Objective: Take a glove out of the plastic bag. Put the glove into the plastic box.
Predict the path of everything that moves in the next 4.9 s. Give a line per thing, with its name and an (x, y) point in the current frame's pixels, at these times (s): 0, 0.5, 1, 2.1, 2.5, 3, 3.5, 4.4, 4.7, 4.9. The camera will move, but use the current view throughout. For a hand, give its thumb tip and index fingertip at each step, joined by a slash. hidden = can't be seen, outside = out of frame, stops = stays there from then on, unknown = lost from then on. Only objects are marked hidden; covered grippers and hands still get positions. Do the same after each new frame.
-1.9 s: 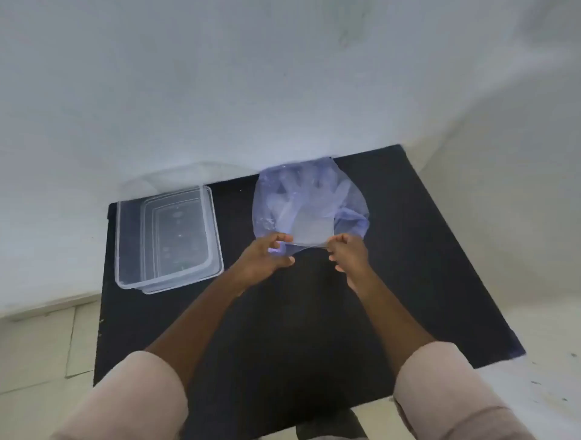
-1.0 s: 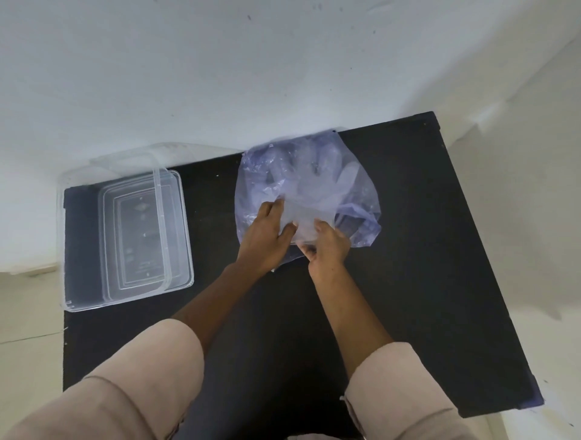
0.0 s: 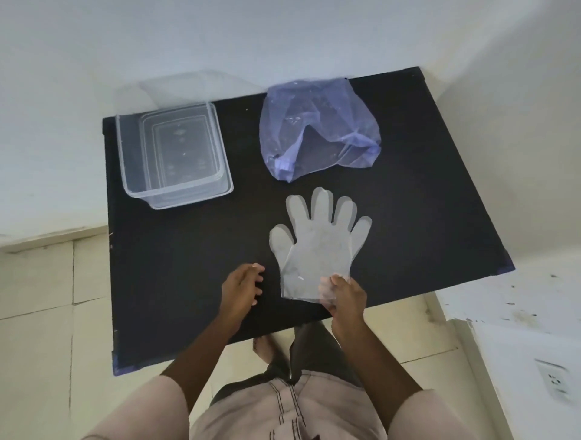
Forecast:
clear plastic glove: (320, 245) (318, 250) (319, 249) (319, 247) (319, 247) (313, 233) (314, 232) (363, 176) (371, 162) (370, 165)
clear plastic glove: (319, 248) (318, 251) (319, 251) (320, 250) (319, 250) (310, 263) (318, 259) (323, 251) (322, 249) (320, 256)
left hand: (255, 267)/(265, 272) (279, 285)/(282, 297) (277, 289)/(270, 288) (279, 289)/(268, 289) (278, 290)/(268, 288) (281, 289)/(274, 286) (318, 314)/(309, 271) (320, 315)/(309, 270) (319, 307)/(310, 269) (321, 251)/(316, 225)
right hand: (330, 277)/(329, 279) (309, 292)/(328, 276) (282, 296)/(290, 284) (282, 294)/(291, 292) (290, 285)/(297, 286) (314, 244)/(320, 248) (320, 226)/(324, 230) (381, 116)/(385, 122) (379, 110)/(385, 112) (361, 125)/(372, 125)

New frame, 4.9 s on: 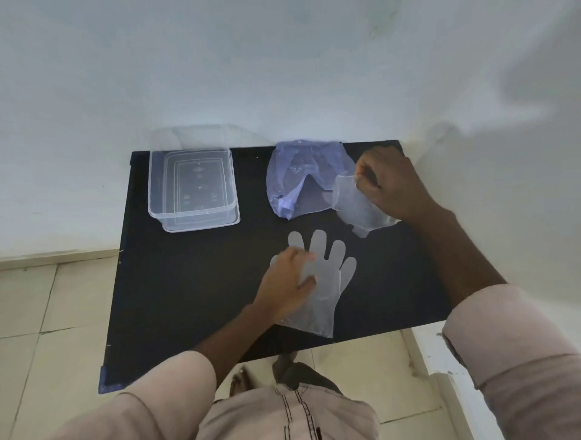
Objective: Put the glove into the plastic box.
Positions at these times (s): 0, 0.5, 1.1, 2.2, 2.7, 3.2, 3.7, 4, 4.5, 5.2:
clear plastic glove: (360, 205) (353, 219) (306, 220) (281, 197) (283, 193) (252, 186) (217, 169) (206, 154) (188, 117) (172, 99)
left hand: (317, 274)/(313, 253) (331, 189)/(331, 156) (302, 179)/(302, 173) (259, 161)/(257, 162) (254, 155)/(255, 157) (216, 139)/(218, 144) (174, 117)/(180, 127) (159, 103)/(168, 110) (139, 75)/(148, 76) (135, 91)/(144, 102)
right hand: (355, 174)/(362, 176) (339, 171)/(342, 170) (366, 168)/(369, 167) (312, 161)/(309, 164) (311, 150)/(305, 155) (269, 128)/(265, 131) (236, 115)/(232, 121) (220, 94)/(218, 101) (203, 65)/(198, 68) (202, 95)/(201, 102)

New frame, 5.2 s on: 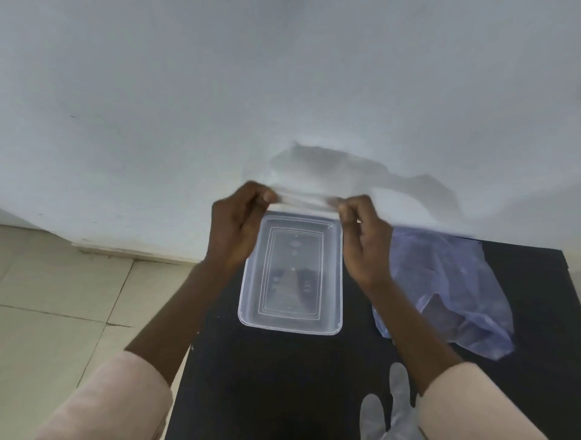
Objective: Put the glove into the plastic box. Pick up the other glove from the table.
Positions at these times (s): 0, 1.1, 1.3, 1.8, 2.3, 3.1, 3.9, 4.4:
clear plastic glove: (304, 200) (292, 267) stops
clear plastic glove: (398, 422) (398, 422) (398, 422) (398, 422) (398, 422) (404, 428) (413, 431) (408, 437)
left hand: (266, 193)/(271, 203) (278, 294)/(269, 289) (277, 295)/(267, 287) (309, 254)/(311, 245) (391, 364)/(396, 354) outside outside outside
right hand: (347, 207)/(341, 214) (316, 308)/(314, 299) (319, 306)/(314, 300) (336, 264)/(332, 242) (410, 358)/(406, 347) outside outside outside

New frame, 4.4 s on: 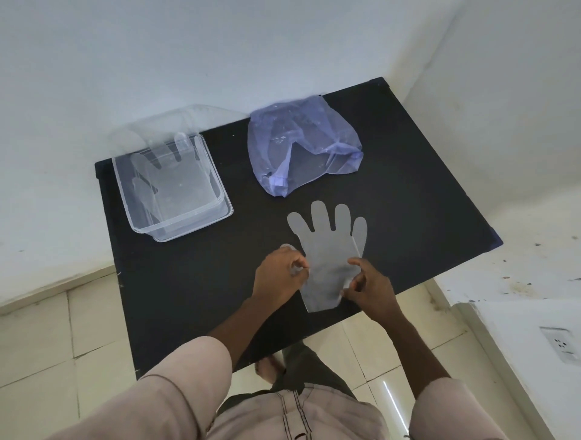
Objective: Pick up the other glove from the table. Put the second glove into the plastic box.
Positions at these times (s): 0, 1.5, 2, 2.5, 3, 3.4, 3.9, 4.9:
clear plastic glove: (327, 256) (333, 251) (332, 249) (330, 240) (315, 223) (283, 213) (259, 211) (173, 144)
left hand: (307, 268)/(303, 266) (299, 268)/(301, 261) (328, 303)/(321, 285) (308, 249)/(308, 247) (275, 205)/(280, 203) (222, 193)/(229, 198) (160, 177)/(171, 185) (73, 81)/(85, 86)
right hand: (339, 287)/(349, 263) (351, 255)/(352, 252) (356, 246)/(356, 246) (364, 236)/(368, 238) (351, 208)/(348, 212) (317, 185)/(311, 195) (272, 158)/(268, 173) (162, 65)/(150, 62)

